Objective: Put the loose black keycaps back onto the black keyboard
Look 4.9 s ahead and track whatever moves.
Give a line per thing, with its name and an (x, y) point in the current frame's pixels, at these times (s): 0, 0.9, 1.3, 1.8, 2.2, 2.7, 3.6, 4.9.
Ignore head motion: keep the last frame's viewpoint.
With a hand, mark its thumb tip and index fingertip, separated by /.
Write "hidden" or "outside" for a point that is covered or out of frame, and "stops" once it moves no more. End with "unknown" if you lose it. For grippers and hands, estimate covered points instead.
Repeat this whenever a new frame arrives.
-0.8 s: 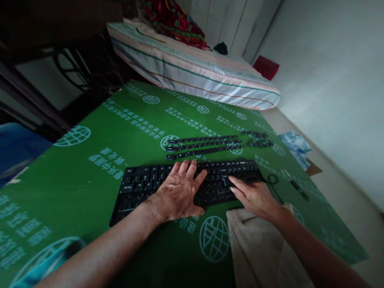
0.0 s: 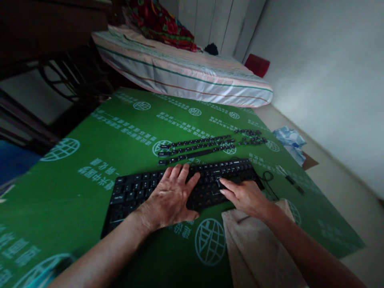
left hand: (196, 214)/(198, 175) (192, 212)/(195, 175) (191, 212)/(195, 174) (191, 213)/(195, 175) (191, 213)/(195, 174) (192, 213)/(195, 175) (191, 212)/(196, 175) (184, 211)/(192, 176)
right hand: (224, 192)/(220, 180) (227, 196)/(226, 187) (221, 196)/(222, 185) (217, 192)/(218, 181) (217, 192)/(218, 181) (219, 191)/(221, 179) (220, 190)/(220, 178) (244, 179)/(241, 170)

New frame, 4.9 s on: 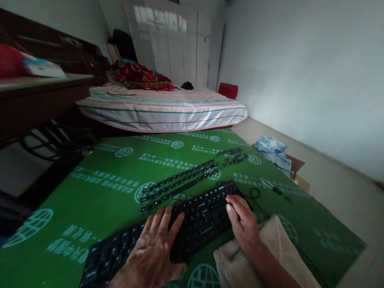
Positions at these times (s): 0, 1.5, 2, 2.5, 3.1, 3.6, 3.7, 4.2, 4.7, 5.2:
small black keycap: (218, 154) (217, 154) (217, 156) (214, 161) (215, 209) stops
right hand: (231, 208)/(226, 199) (219, 157)/(218, 156) (218, 157)/(217, 157) (215, 165)/(215, 164) (218, 211)/(222, 212) (218, 213)/(218, 215) (218, 213)/(218, 215) (219, 213)/(218, 214) (219, 210)/(219, 215) (218, 209)/(218, 215)

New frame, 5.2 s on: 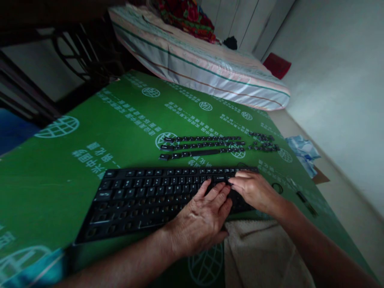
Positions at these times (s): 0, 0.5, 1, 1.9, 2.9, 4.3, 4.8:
left hand: (229, 233)/(231, 203) (228, 231)/(228, 209) (227, 228)/(228, 209) (230, 230)/(235, 199) (228, 221)/(232, 200) (222, 225)/(222, 213) (222, 225)/(222, 213)
right hand: (233, 184)/(231, 189) (235, 186)/(231, 187) (236, 186)/(229, 185) (236, 186)/(229, 183) (233, 185)/(226, 181) (233, 186)/(229, 184) (231, 186)/(229, 185)

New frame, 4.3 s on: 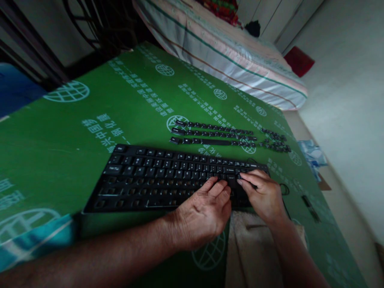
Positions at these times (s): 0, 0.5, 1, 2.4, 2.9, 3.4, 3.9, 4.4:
right hand: (241, 179)/(237, 177) (240, 178)/(237, 178) (239, 179)/(237, 178) (242, 179)/(237, 178) (241, 180)/(238, 179) (241, 180)/(237, 180) (243, 183)/(236, 178) (237, 190)/(235, 179)

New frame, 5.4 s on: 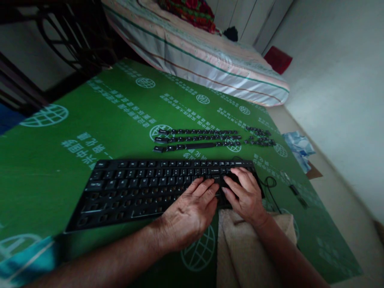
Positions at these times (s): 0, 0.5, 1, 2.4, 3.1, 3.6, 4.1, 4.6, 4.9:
small black keycap: hidden hidden hidden (244, 127) (243, 125) (240, 165) (230, 172) (230, 174) (230, 175)
left hand: (211, 209)/(216, 202) (212, 209)/(216, 202) (220, 221)/(230, 207) unknown
right hand: (227, 189)/(224, 180) (240, 181)/(237, 168) (241, 177)/(235, 171) (246, 130)/(244, 129) (243, 127)/(242, 128) (240, 166)/(237, 167) (231, 178)/(227, 178) stops

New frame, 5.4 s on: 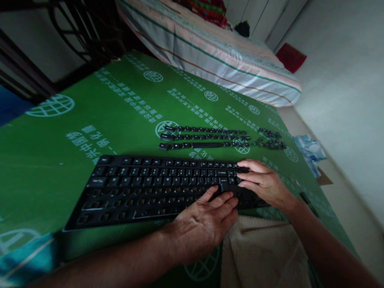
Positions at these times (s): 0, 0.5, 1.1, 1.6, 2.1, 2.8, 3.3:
left hand: (224, 229)/(238, 213) (233, 215)/(242, 198) (238, 215)/(242, 194) (239, 214)/(242, 193) (238, 214)/(241, 195) (233, 214)/(236, 208) (232, 214)/(237, 208)
right hand: (241, 182)/(236, 179) (242, 180)/(236, 179) (241, 179)/(235, 178) (243, 187)/(236, 177) (242, 189)/(235, 178) (242, 192)/(238, 181) (247, 188)/(246, 172)

